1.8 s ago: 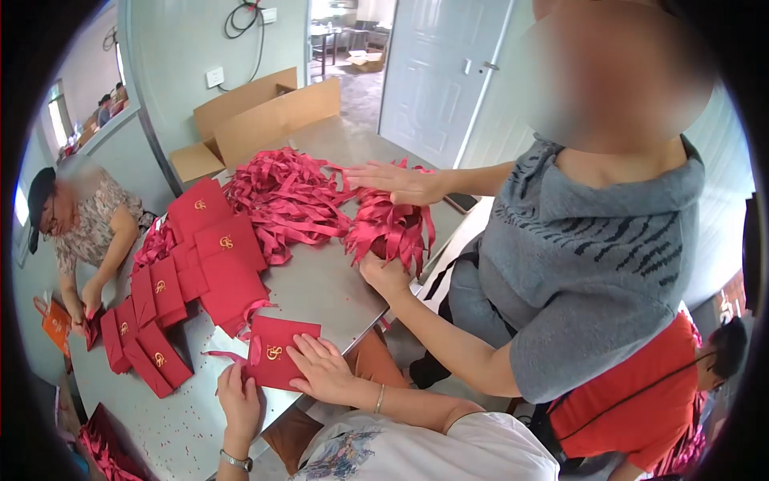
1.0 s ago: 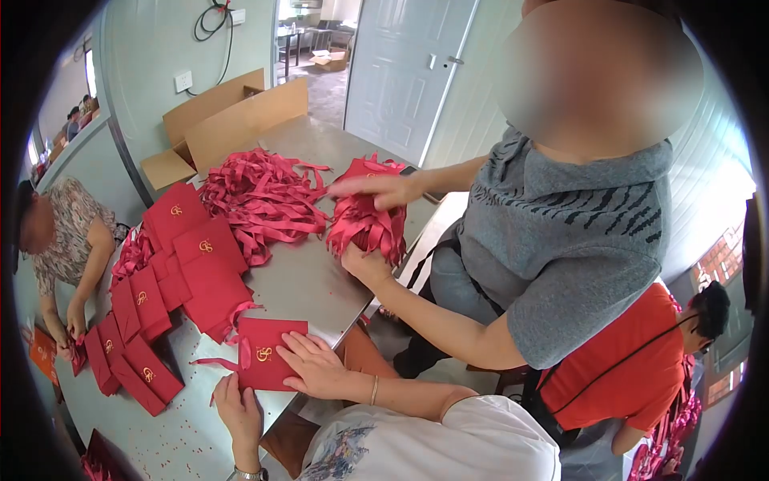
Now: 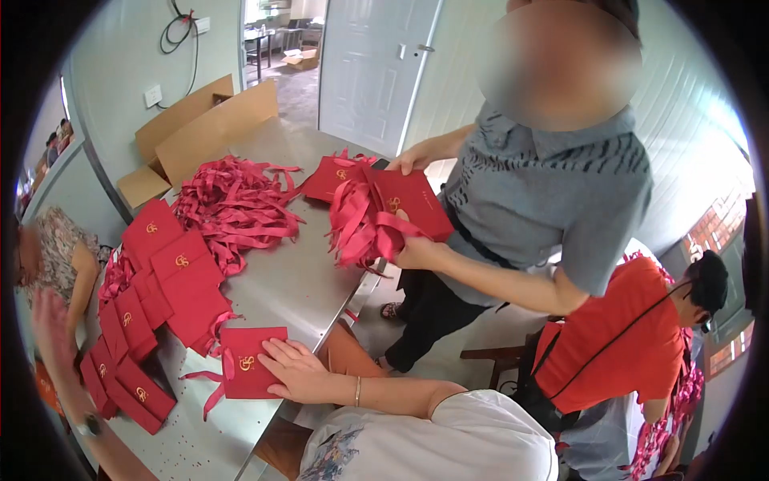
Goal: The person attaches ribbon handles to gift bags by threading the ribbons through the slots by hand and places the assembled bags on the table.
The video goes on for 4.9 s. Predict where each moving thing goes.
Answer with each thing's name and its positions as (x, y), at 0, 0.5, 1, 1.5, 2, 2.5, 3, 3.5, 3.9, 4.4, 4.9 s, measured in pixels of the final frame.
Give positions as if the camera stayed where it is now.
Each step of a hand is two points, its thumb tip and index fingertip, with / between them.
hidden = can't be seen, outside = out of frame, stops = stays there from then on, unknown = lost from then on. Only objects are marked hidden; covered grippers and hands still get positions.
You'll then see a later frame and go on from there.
red gift bag with gold logo: (254, 362) (252, 361) (252, 361) (253, 362) (270, 370) (327, 174) (329, 183) stops
red gift bag with gold logo: (187, 267) (187, 267) (187, 267) (187, 267) (187, 267) (187, 267) (187, 267) (183, 270) (174, 233) (232, 370) (233, 369)
left hand: (42, 297)/(42, 286) (195, 390)/(176, 369) (232, 410)/(218, 392) (230, 393)/(223, 390) (232, 390)/(227, 385) (224, 405)/(223, 400) (225, 404)/(223, 399) (227, 402)/(224, 399) (227, 404)/(224, 402) (252, 398)/(230, 380) (252, 398)/(232, 381)
right hand: (272, 389)/(262, 353) (271, 389)/(263, 353) (272, 390)/(263, 354) (271, 391)/(262, 357) (276, 344)/(272, 331) (345, 187)/(346, 187) (320, 242)/(318, 234) (209, 274)/(217, 261) (201, 251)/(206, 248) (249, 292)/(242, 284) (275, 287)/(274, 285)

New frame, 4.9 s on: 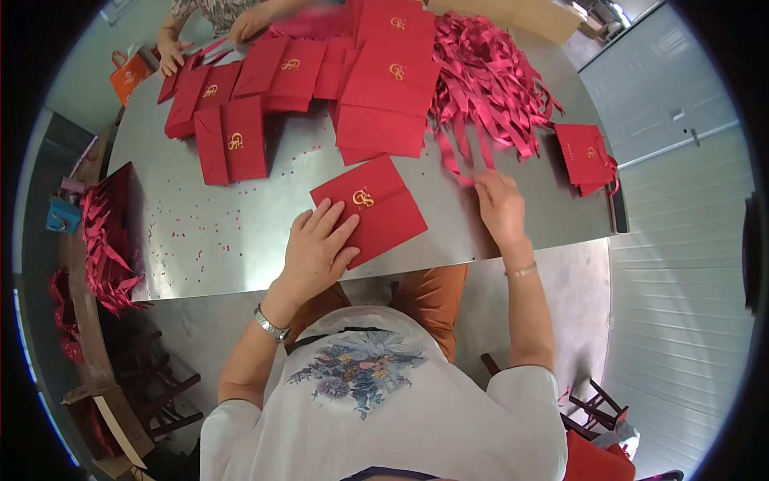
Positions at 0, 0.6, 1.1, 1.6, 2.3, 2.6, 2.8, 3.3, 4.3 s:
red gift bag with gold logo: (369, 210) (375, 211) (365, 229) (353, 246) (352, 261) (349, 253) (348, 257) (354, 258) (355, 259)
pink satin ribbon: (457, 168) (494, 193) (460, 214) (446, 228) (437, 218) (430, 210) (434, 221) (440, 225) (351, 214)
left hand: (354, 250)/(353, 217) (366, 185)/(362, 169) (371, 189)/(366, 175) (359, 201)/(363, 195) (354, 213)/(358, 205) (346, 204)/(354, 196) (344, 203)/(354, 195) (349, 207)/(356, 203) (330, 254)/(323, 237)
right hand: (481, 184)/(481, 181) (433, 168)/(439, 165) (393, 200)/(398, 196) (374, 207)/(377, 206) (366, 206)/(375, 205) (362, 198)/(365, 190) (354, 207)/(356, 196) (359, 221)/(362, 197) (364, 224)/(357, 203)

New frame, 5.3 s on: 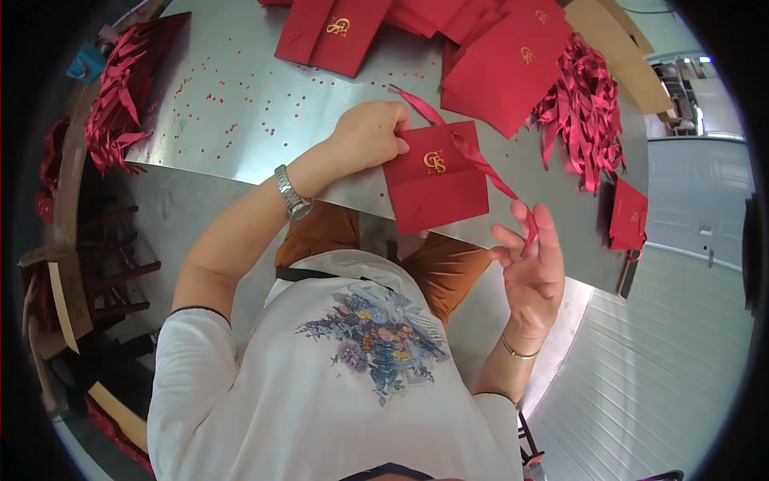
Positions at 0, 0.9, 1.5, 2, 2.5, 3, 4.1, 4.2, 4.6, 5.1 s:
red gift bag with gold logo: (435, 176) (443, 189) (440, 187) (443, 192) (436, 189) (442, 184) (533, 249) (532, 250) (515, 244) (498, 234)
pink satin ribbon: (476, 159) (487, 134) (478, 148) (488, 163) (479, 152) (490, 159) (577, 238) (575, 240) (556, 197) (546, 201)
left hand: (399, 144)/(396, 131) (431, 183)/(436, 157) (420, 161)/(423, 148) (420, 163)/(427, 161) (419, 162)/(423, 158) (419, 152)/(424, 147) (530, 225)/(534, 217) (527, 226)/(532, 218) (512, 213)/(523, 204) (497, 193)/(496, 185)
right hand: (508, 276)/(538, 204) (459, 162)/(465, 159) (455, 169)/(471, 157) (436, 170)/(441, 182) (434, 167)/(444, 182) (441, 174)/(452, 169) (537, 232)/(543, 237) (536, 233)/(541, 238) (525, 219)/(526, 230) (513, 213)/(518, 216)

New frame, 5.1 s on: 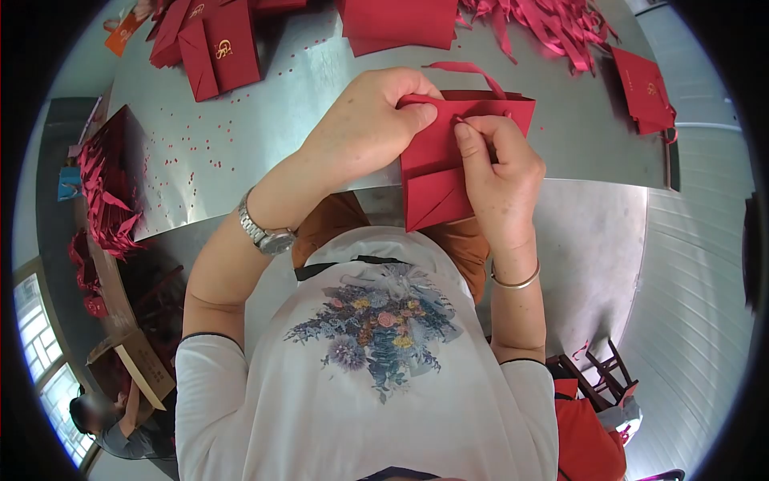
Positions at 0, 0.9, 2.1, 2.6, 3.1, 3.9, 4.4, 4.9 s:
red gift bag with gold logo: (457, 160) (461, 176) (458, 170) (452, 157) (443, 143) (434, 147) (425, 156) (406, 133)
pink satin ribbon: (497, 93) (487, 97) (482, 92) (442, 68) (434, 71) (423, 100) (405, 104) (371, 102)
left hand: (427, 113)/(428, 103) (437, 124)/(450, 120) (439, 125)/(454, 118) (419, 118)/(434, 104) (393, 123)/(403, 113) (382, 135)/(387, 135) (380, 145)/(386, 143) (344, 126)/(354, 124)
right hand: (460, 125)/(470, 127) (460, 135)/(470, 136) (456, 136)/(467, 135) (447, 119)/(455, 124) (409, 128)/(427, 103) (394, 150)/(409, 127) (392, 150)/(396, 130) (392, 194)/(377, 154)

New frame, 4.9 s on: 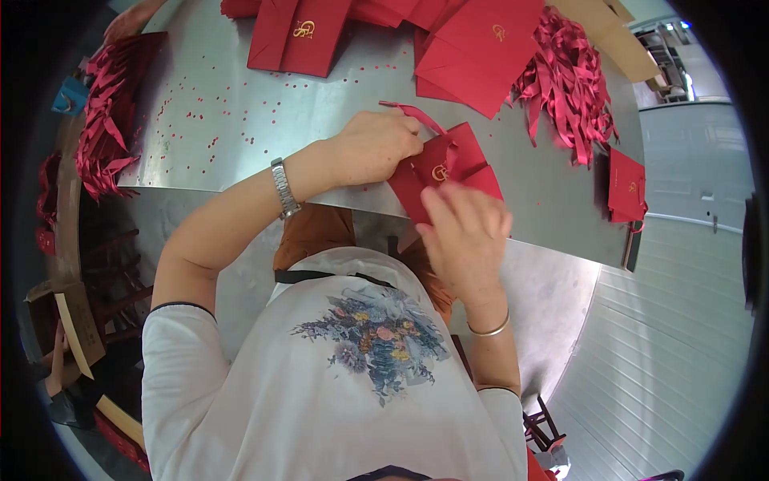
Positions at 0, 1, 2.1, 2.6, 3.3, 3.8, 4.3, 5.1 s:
red gift bag with gold logo: (445, 180) hidden (444, 182) (431, 152) (426, 157) (419, 171) (410, 190) (408, 192)
pink satin ribbon: (448, 152) (428, 151) (437, 105) stops
pink satin ribbon: hidden hidden hidden hidden (523, 138) (511, 143) (499, 145) (504, 141)
left hand: (394, 155)/(403, 156) (380, 94)/(391, 80) (359, 161)/(371, 148) (382, 180)/(391, 166) (443, 127)/(449, 111) (436, 138)/(438, 124) (432, 149)/(429, 142) (424, 144)/(428, 142)

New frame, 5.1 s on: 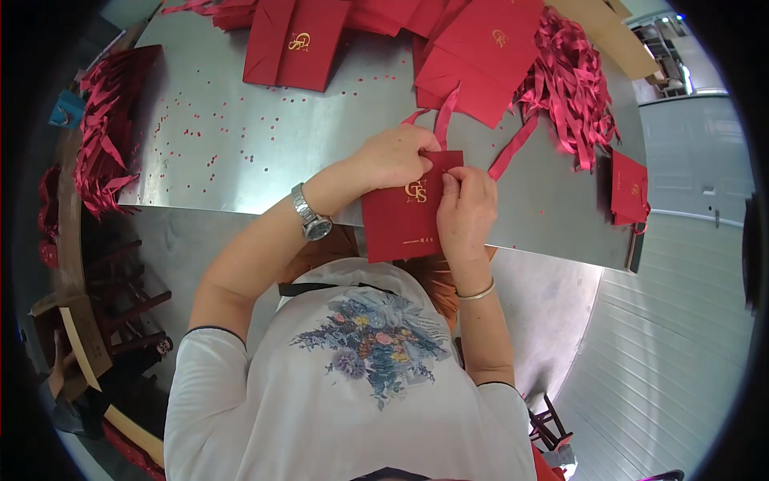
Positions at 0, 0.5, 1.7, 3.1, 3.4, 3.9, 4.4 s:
red gift bag with gold logo: (411, 207) (412, 206) (408, 207) (407, 223) (407, 221) (399, 207) (395, 200)
pink satin ribbon: (507, 154) (506, 154) (505, 147) (447, 191) (450, 193) (438, 176) (442, 185)
left hand: (426, 158)/(431, 155) (426, 166)/(436, 163) (419, 157)/(426, 151) (369, 188)/(372, 173) (372, 183)/(373, 171) (358, 171)/(359, 160) (355, 164)/(350, 155)
right hand: (447, 176)/(455, 171) (450, 173)/(454, 170) (429, 160)/(438, 145) (428, 190)/(441, 168) (514, 172)/(501, 148) (499, 240)/(511, 214) (481, 295)/(482, 270)

